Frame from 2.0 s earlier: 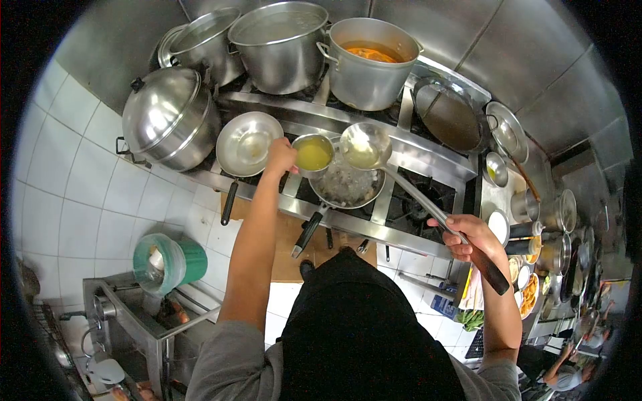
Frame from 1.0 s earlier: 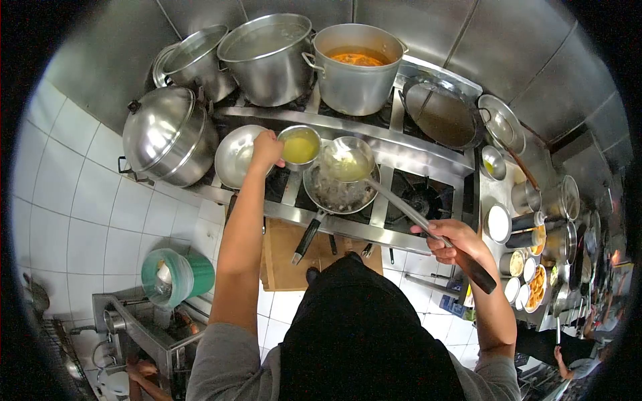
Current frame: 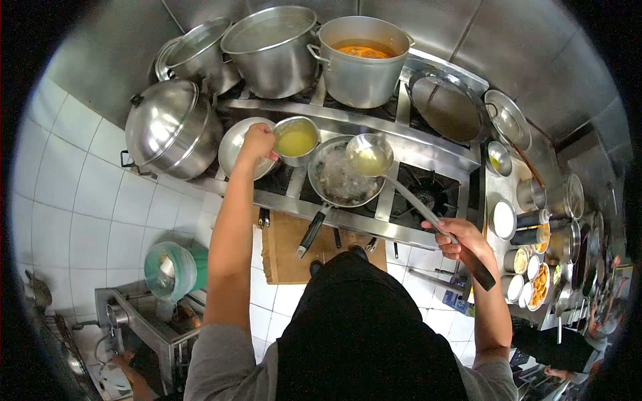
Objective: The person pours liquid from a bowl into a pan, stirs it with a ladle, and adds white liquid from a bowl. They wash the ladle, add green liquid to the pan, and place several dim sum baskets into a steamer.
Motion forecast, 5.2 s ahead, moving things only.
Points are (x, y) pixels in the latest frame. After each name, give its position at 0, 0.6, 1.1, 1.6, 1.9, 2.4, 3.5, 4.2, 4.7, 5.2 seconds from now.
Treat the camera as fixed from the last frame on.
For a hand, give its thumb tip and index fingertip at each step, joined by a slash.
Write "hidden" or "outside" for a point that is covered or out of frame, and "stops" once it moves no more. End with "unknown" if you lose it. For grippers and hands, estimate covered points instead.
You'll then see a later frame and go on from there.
long steel ladle with black handle: (406, 193) (408, 189) (408, 174) (387, 183) (397, 194) (407, 162) (380, 220) (419, 386) outside outside
small steel pot of yellow liquid: (296, 139) (302, 114) (297, 126) (287, 129) (287, 129) (294, 131) (305, 148) (489, 317) outside outside
left hand: (269, 138)/(271, 139) (278, 107)/(275, 109) (272, 118)/(270, 121) (264, 123)/(262, 126) (263, 123)/(261, 125) (270, 123)/(267, 125) (282, 138)/(277, 139) (496, 307)/(496, 306) outside outside
right hand: (442, 223)/(428, 226) (439, 224)/(428, 227) (428, 208)/(427, 214) (408, 218)/(403, 218) (422, 236)/(420, 238) (428, 211)/(424, 207) (390, 255)/(377, 249) (399, 398)/(395, 399) outside outside

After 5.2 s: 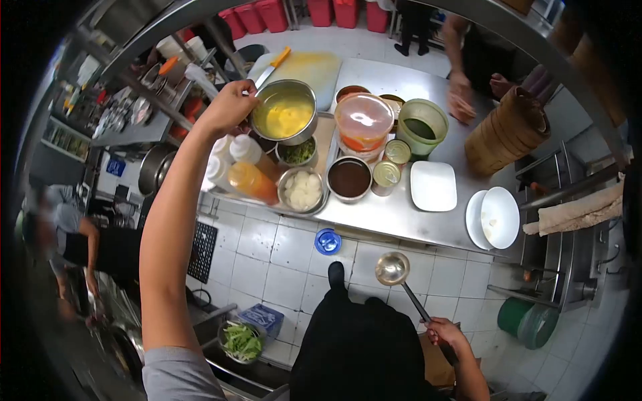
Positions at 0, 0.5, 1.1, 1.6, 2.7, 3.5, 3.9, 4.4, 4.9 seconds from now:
long steel ladle with black handle: (409, 293) (396, 301) (396, 308) (403, 317) (586, 318) (597, 281) (590, 266) (580, 265) (581, 271)
small steel pot of yellow liquid: (284, 111) (302, 107) (313, 108) (316, 119) hidden hidden hidden hidden hidden
left hand: (258, 102)/(253, 105) (290, 94)/(287, 93) (302, 96)/(299, 96) (314, 108)/(311, 109) (506, 307)/(499, 302) (556, 272)/(551, 269) (572, 286)/(567, 281) (587, 251)/(583, 248) (594, 256)/(594, 249)
right hand: (426, 325)/(421, 324) (406, 335)/(402, 336) (404, 339)/(399, 338) (409, 348)/(403, 349) (579, 327)/(574, 335) (589, 292)/(587, 294) (586, 276)/(585, 279) (578, 280)/(576, 282) (580, 279)/(578, 282)

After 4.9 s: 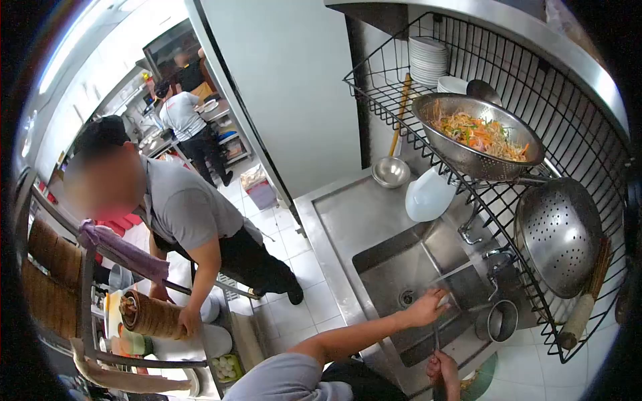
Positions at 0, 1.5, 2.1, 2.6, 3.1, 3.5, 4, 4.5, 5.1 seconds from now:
long steel ladle with black handle: (436, 336) (436, 330) (428, 328) (426, 324) (429, 323) (434, 323) (434, 324) (441, 314) (443, 305)
left hand: (447, 306)/(447, 290) (360, 338)/(365, 332) (354, 342)/(362, 333) (362, 334)/(367, 328) (370, 329)/(373, 326) (372, 327)/(377, 322) (371, 335)/(376, 331) (372, 338)/(379, 332) (376, 332)/(382, 325)
right hand: (439, 350)/(435, 357) (427, 350)/(427, 360) (427, 344)/(426, 353) (434, 342)/(424, 342) (438, 347)/(428, 346) (438, 343)/(428, 342) (433, 350)/(425, 350) (435, 364)/(447, 349) (436, 356)/(449, 342)

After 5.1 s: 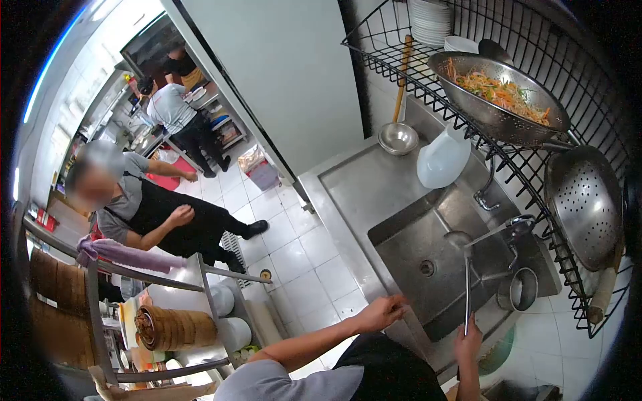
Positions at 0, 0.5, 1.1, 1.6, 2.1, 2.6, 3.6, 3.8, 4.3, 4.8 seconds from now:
long steel ladle with black handle: (466, 276) (464, 292) (445, 313) outside outside hidden outside outside outside outside
green plastic jug of green liquid: hidden hidden hidden hidden hidden hidden (149, 370) (149, 370) (148, 353) (139, 345)
left hand: (403, 310)/(408, 303) (414, 316)/(418, 311) (507, 254)/(504, 260) (544, 249)/(533, 251) outside outside outside outside (146, 353)/(156, 357) (142, 351)/(144, 352)
right hand: (463, 329)/(474, 314) (460, 320)/(453, 322) (430, 347)/(440, 336) outside outside outside outside outside outside outside

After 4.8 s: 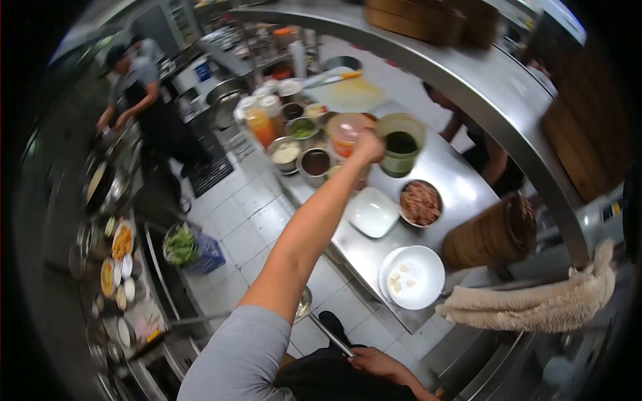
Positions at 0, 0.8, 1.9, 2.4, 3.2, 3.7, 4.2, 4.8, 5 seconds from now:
long steel ladle with black handle: (323, 329) outside outside outside outside outside outside outside outside
green plastic jug of green liquid: (399, 141) outside outside outside outside outside outside hidden outside
left hand: (382, 144)/(377, 145) outside outside outside outside outside outside unknown
right hand: (348, 359)/(349, 363) (228, 398)/(234, 397) outside outside outside outside outside outside outside

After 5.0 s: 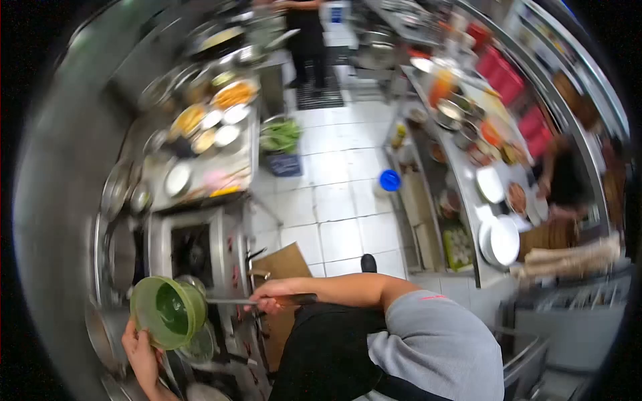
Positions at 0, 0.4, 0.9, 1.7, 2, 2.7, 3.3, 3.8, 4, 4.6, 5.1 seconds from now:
long steel ladle with black handle: (229, 301) (321, 249) (375, 224) (363, 191) (358, 177) (234, 301) (180, 326) (189, 312) (193, 317) (194, 339) (172, 326)
green plastic jug of green liquid: (169, 312) (411, 139) (529, 155) (544, 204) (542, 206) hidden hidden hidden hidden hidden hidden
left hand: (144, 327)/(146, 308) (391, 125)/(392, 118) (522, 142)/(521, 146) (546, 191)/(544, 193) (539, 204)/(535, 206) (240, 335)/(236, 331) (226, 354)/(237, 347) (225, 348)/(238, 345) (223, 347)/(236, 343) (226, 353)/(240, 348) (226, 357)/(240, 354)
right hand: (252, 302)/(246, 312) (348, 262)/(342, 268) (382, 234)/(382, 241) (384, 229)/(378, 236) (391, 236)/(383, 241) (277, 288)/(280, 292) (196, 310)/(181, 311) (212, 298)/(198, 291) (214, 308)/(206, 302) (208, 330)/(210, 331) (193, 318)/(179, 312)

